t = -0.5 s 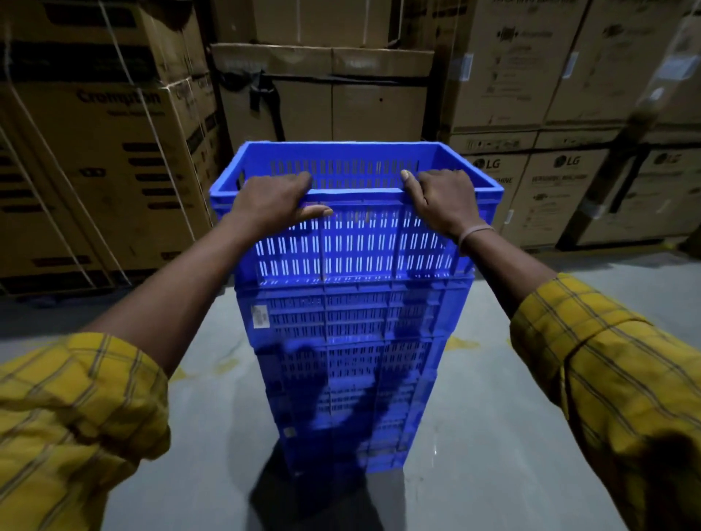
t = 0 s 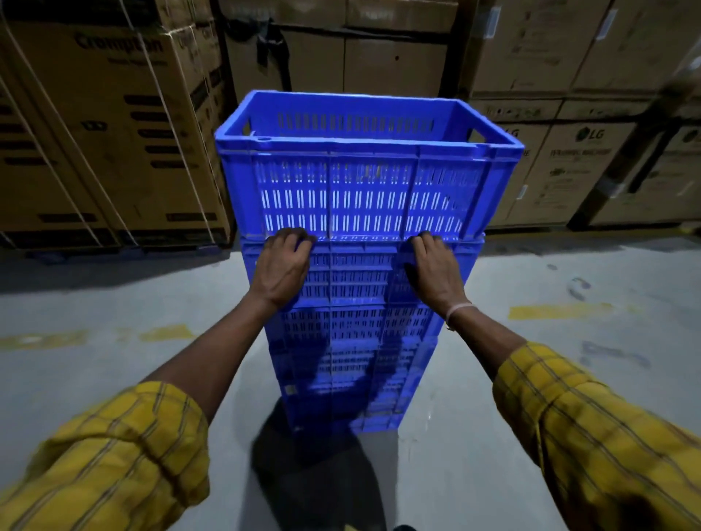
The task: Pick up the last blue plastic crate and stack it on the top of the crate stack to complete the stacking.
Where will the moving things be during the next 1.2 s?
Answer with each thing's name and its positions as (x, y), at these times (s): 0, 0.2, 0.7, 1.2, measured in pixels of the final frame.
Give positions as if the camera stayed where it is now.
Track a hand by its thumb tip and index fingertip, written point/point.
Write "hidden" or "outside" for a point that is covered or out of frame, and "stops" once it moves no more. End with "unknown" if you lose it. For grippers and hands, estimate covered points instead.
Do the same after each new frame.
left hand: (301, 264)/(304, 240) (302, 260)/(306, 239) (301, 276)/(308, 241) (294, 242)/(295, 180)
right hand: (410, 268)/(417, 250) (410, 264)/(420, 241) (411, 281)/(419, 245) (442, 226)/(466, 179)

